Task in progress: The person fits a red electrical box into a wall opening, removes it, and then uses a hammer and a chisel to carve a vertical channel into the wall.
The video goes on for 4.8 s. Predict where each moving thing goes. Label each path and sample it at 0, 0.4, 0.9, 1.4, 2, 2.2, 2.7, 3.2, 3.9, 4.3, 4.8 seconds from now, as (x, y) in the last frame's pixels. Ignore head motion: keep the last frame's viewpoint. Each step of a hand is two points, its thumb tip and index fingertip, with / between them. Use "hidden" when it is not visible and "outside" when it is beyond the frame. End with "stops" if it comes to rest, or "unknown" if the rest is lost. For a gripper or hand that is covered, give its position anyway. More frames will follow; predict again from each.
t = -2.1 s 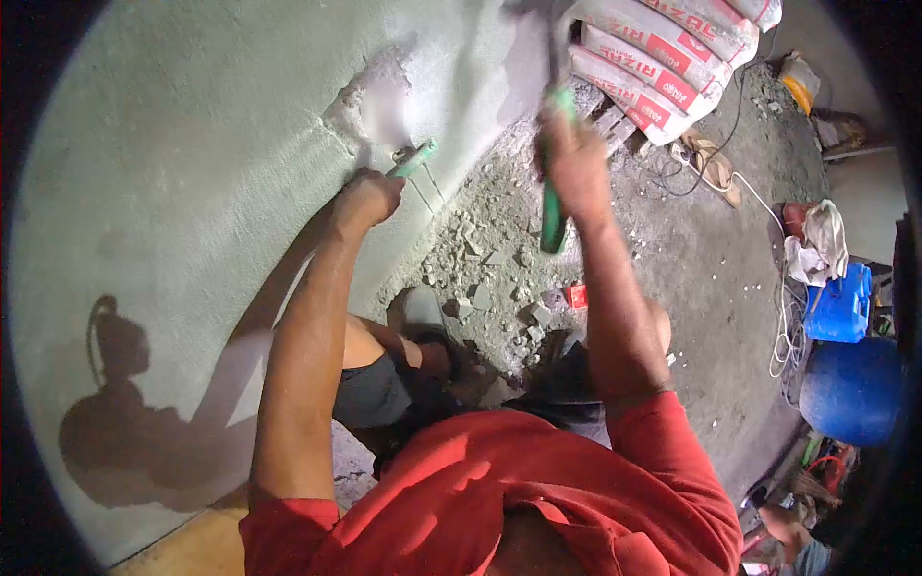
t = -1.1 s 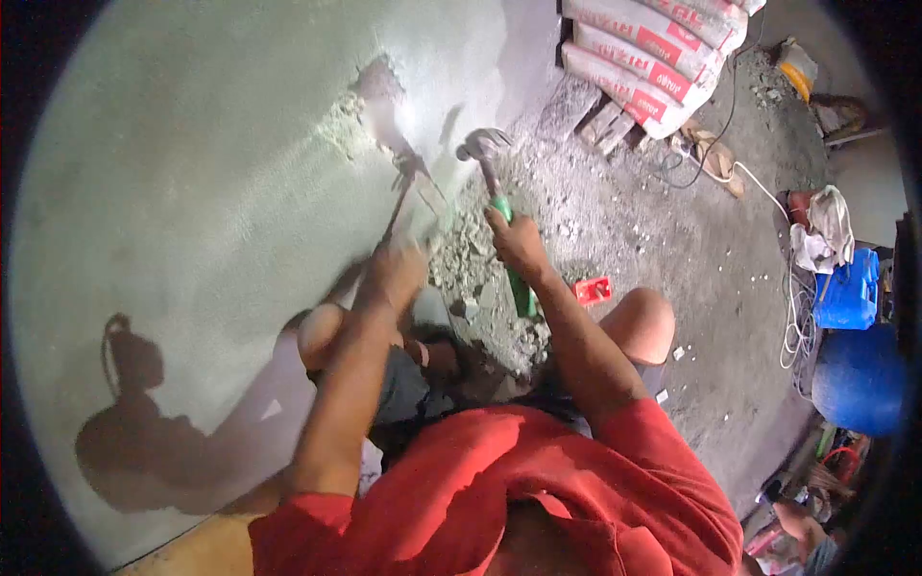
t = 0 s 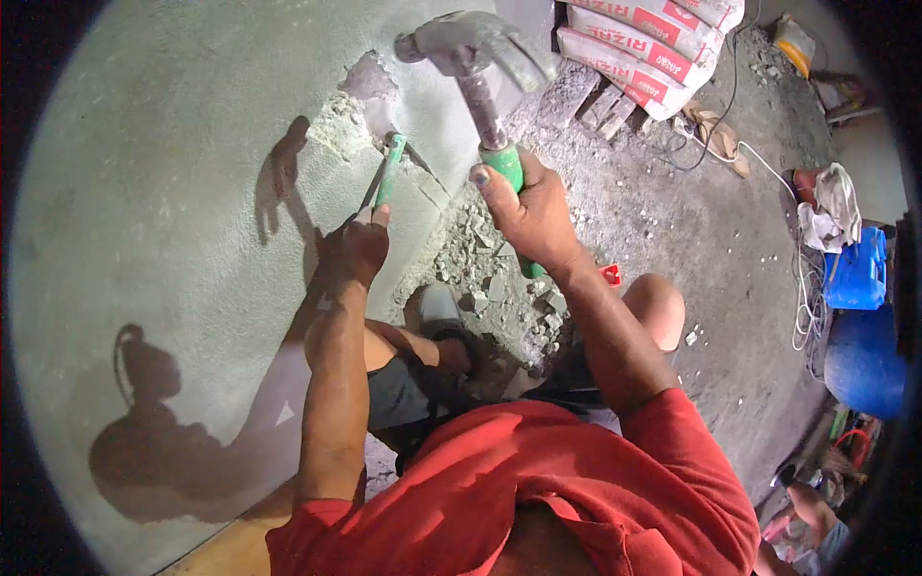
claw hammer with green grip: (497, 153) (495, 181) (521, 195) (505, 191) (482, 204) (497, 187) (507, 193) (520, 228) (473, 192) (460, 195) (584, 214)
chisel with green pipe handle: (385, 189) (410, 206) (407, 196) (401, 190) (404, 187) (402, 186) (443, 261) (430, 212) (409, 200) (414, 201) (427, 191)
left hand: (376, 215)/(368, 229) (406, 219)/(393, 227) (402, 216)/(391, 223) (398, 210)/(387, 215) (408, 204)/(393, 212) (403, 202)/(388, 210) (451, 275)/(440, 278) (435, 226)/(426, 234) (416, 207)/(422, 224) (420, 206)/(422, 221) (440, 196)/(451, 205)
right hand: (478, 170)/(486, 172) (483, 189)/(491, 189) (504, 199)/(509, 214) (485, 195)/(485, 214) (462, 211)/(465, 222) (483, 188)/(484, 204) (487, 193)/(493, 210) (506, 239)/(514, 249) (458, 197)/(473, 199) (449, 202)/(473, 200) (573, 215)/(573, 231)

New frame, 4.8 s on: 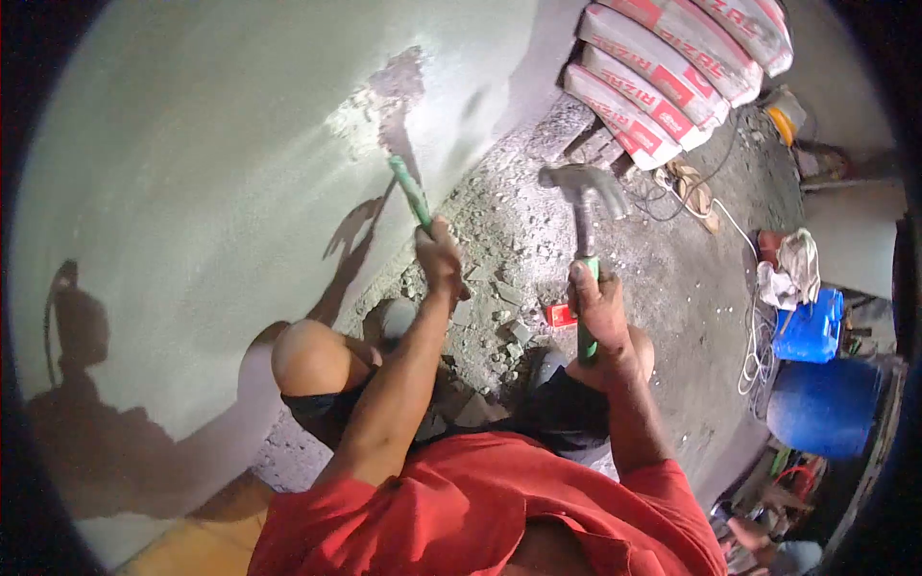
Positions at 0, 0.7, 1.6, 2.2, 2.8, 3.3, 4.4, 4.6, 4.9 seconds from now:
claw hammer with green grip: (586, 261) (593, 249) (480, 229) (494, 231) (529, 247) (483, 254) (528, 243) (470, 230) (491, 199)
chisel with green pipe handle: (419, 206) (442, 234) (436, 181) (422, 192) (417, 228) (407, 228) (411, 223) (409, 225) (409, 217)
left hand: (434, 214)/(441, 225) (438, 249)/(420, 246) (416, 186)/(409, 188) (400, 206)/(392, 210) (418, 240)/(404, 253) (410, 243)/(395, 250) (417, 238)/(414, 253) (412, 235)/(410, 249) (415, 230)/(418, 247)
right hand: (577, 260)/(571, 275) (586, 251)/(580, 259) (475, 220)/(465, 244) (489, 225)/(480, 253) (516, 249)/(511, 260) (459, 254)/(468, 254) (485, 250)/(491, 245) (457, 235)/(469, 233) (442, 207)/(455, 210)

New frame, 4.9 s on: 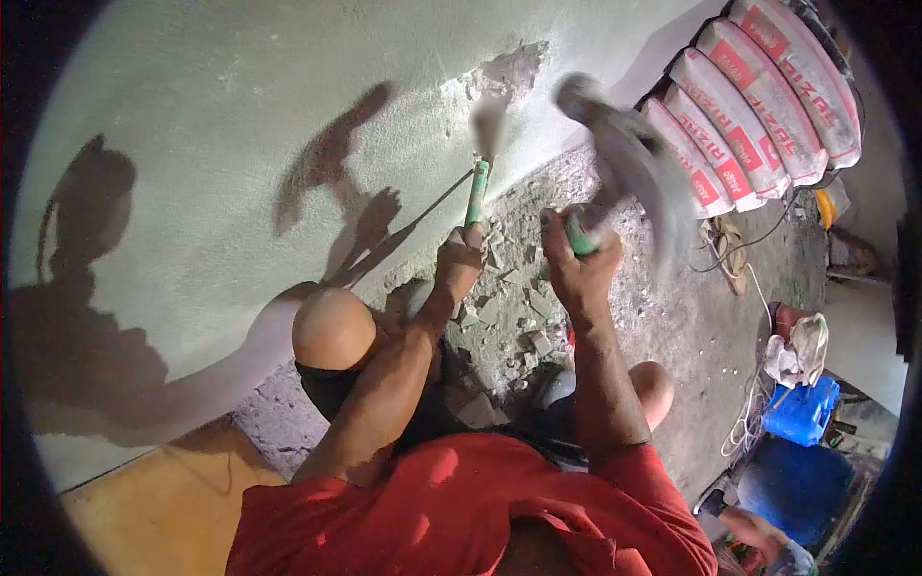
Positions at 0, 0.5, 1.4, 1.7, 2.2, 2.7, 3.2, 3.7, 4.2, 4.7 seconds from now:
claw hammer with green grip: (591, 219) (599, 203) (584, 230) (530, 241) (533, 233) (537, 238) (531, 239) (590, 238) (568, 268) (581, 258)
chisel with green pipe handle: (475, 206) (484, 222) (476, 210) (475, 217) (474, 212) (476, 215) (475, 218) (488, 226) (475, 224) (477, 220)
left hand: (479, 222)/(475, 239) (477, 245)/(470, 231) (478, 223)/(467, 239) (482, 227)/(467, 234) (482, 228)/(468, 235) (478, 229)/(469, 240) (479, 228)/(469, 238) (487, 237)/(472, 250) (476, 234)/(458, 246) (479, 231)/(466, 246)
right hand: (542, 213)/(551, 219) (561, 201)/(570, 210) (553, 230)/(557, 237) (520, 244)/(529, 246) (523, 239)/(533, 239) (528, 247)/(539, 244) (522, 234)/(529, 232) (566, 238)/(569, 248) (539, 261)/(544, 263) (537, 241)/(537, 241)

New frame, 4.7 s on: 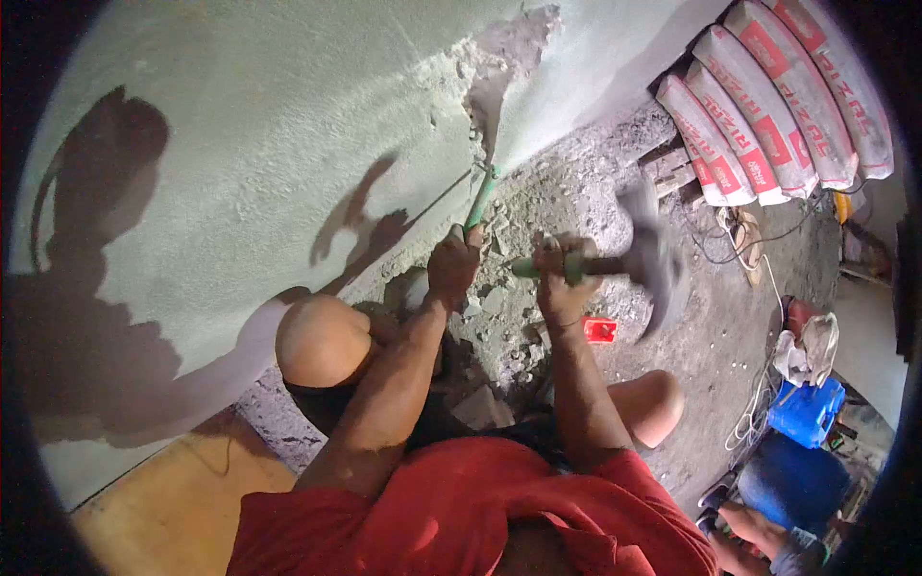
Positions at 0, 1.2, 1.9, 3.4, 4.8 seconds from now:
claw hammer with green grip: (594, 266) (549, 222) (583, 248) (572, 260) (576, 249)
chisel with green pipe handle: (477, 210) (478, 206) (462, 269) (476, 207) (491, 265)
left hand: (479, 224)/(465, 239) (480, 221)/(471, 237) (467, 272)/(451, 272) (480, 219)/(467, 229) (485, 271)/(470, 272)
right hand: (542, 246)/(544, 244) (533, 225)/(544, 230) (557, 250)/(562, 257) (562, 237)/(559, 232) (558, 250)/(558, 262)

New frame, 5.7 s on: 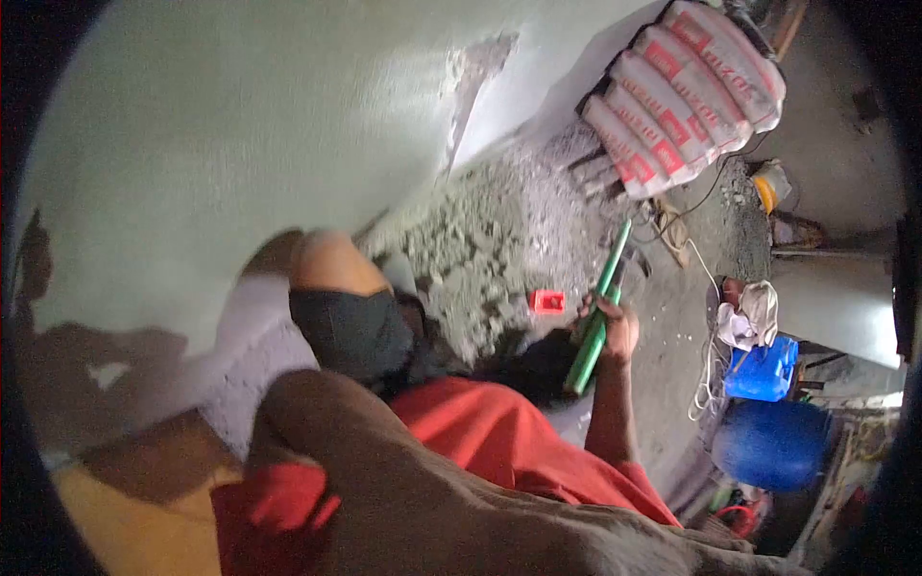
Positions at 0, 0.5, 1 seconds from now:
left hand: outside (623, 575)/(611, 557) (425, 231)/(432, 220)

